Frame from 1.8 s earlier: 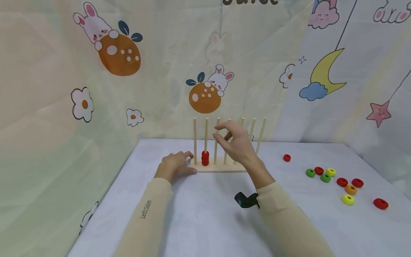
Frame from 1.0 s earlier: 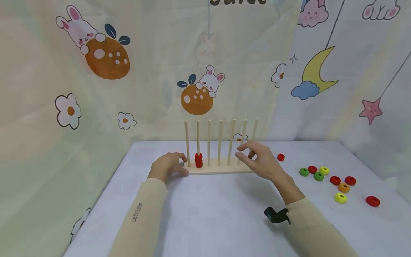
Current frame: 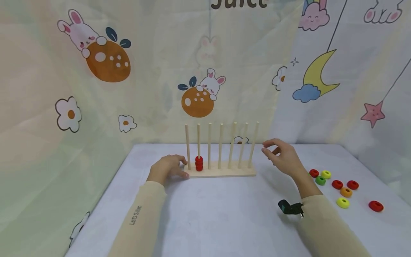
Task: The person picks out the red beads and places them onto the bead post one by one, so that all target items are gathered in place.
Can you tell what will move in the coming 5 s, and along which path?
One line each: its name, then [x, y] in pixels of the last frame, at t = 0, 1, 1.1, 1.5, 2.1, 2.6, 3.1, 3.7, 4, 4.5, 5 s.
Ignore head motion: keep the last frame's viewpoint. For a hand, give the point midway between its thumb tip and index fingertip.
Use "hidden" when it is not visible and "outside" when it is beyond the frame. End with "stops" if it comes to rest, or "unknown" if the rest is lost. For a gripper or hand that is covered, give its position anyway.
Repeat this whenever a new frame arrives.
red bead: [281, 160] [281, 160] [281, 160] [281, 160] [281, 160] [277, 164] [278, 162] [278, 160] [270, 157] [260, 153] [248, 152]
right hand: [265, 148] [270, 156] [271, 157] [273, 157] [276, 163] [276, 167] [275, 163] [273, 162] [269, 158] [258, 154] [245, 154]

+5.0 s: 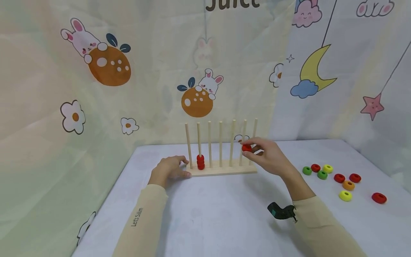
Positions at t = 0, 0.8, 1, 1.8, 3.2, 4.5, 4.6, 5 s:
red bead: [247, 148] [228, 142] [222, 141] [206, 130] [200, 154] stops
right hand: [244, 150] [227, 144] [223, 143] [205, 131] [199, 129] [232, 154] [236, 154] [247, 155]

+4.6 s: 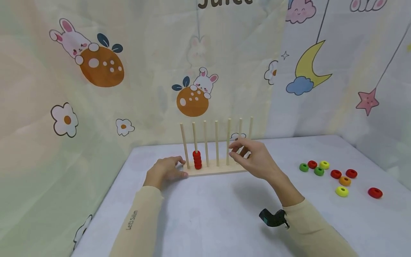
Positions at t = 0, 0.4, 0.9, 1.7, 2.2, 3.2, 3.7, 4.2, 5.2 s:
right hand: [232, 154] [243, 154] [256, 155] [280, 155] [289, 158] [309, 164] [311, 167] [313, 168] [307, 156]

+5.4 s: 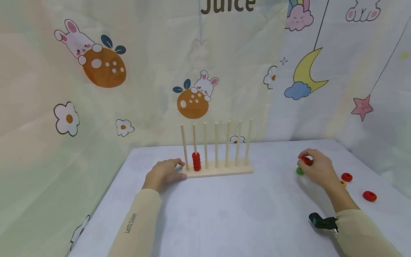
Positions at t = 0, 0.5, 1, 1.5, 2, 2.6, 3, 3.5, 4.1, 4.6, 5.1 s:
red bead: [306, 161] [294, 156] [278, 157] [264, 155] [251, 151] [239, 149] [234, 145] [222, 140] [213, 136] [204, 131] [198, 126]
right hand: [303, 160] [292, 158] [277, 159] [264, 157] [250, 152] [238, 151] [233, 147] [221, 142] [214, 138] [203, 132] [198, 127]

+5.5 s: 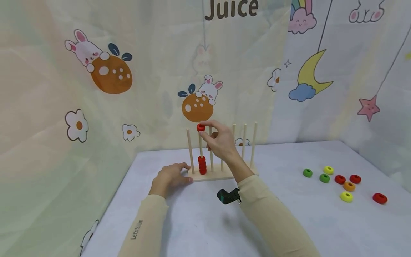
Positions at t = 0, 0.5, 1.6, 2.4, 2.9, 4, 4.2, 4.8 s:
red bead: [201, 128] [200, 144] [201, 154] stops
right hand: [200, 129] [198, 129] [219, 151] [248, 158] [259, 166] [299, 168] [307, 169] [334, 172]

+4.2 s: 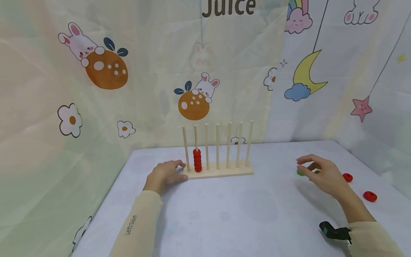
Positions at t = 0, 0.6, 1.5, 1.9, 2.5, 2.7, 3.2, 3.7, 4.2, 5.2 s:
red bead: [370, 196] [370, 196] [370, 196] [370, 196] [365, 190] [362, 185] [347, 179] [333, 171] [309, 163] [279, 154]
right hand: [301, 167] [328, 171] [365, 188] unknown

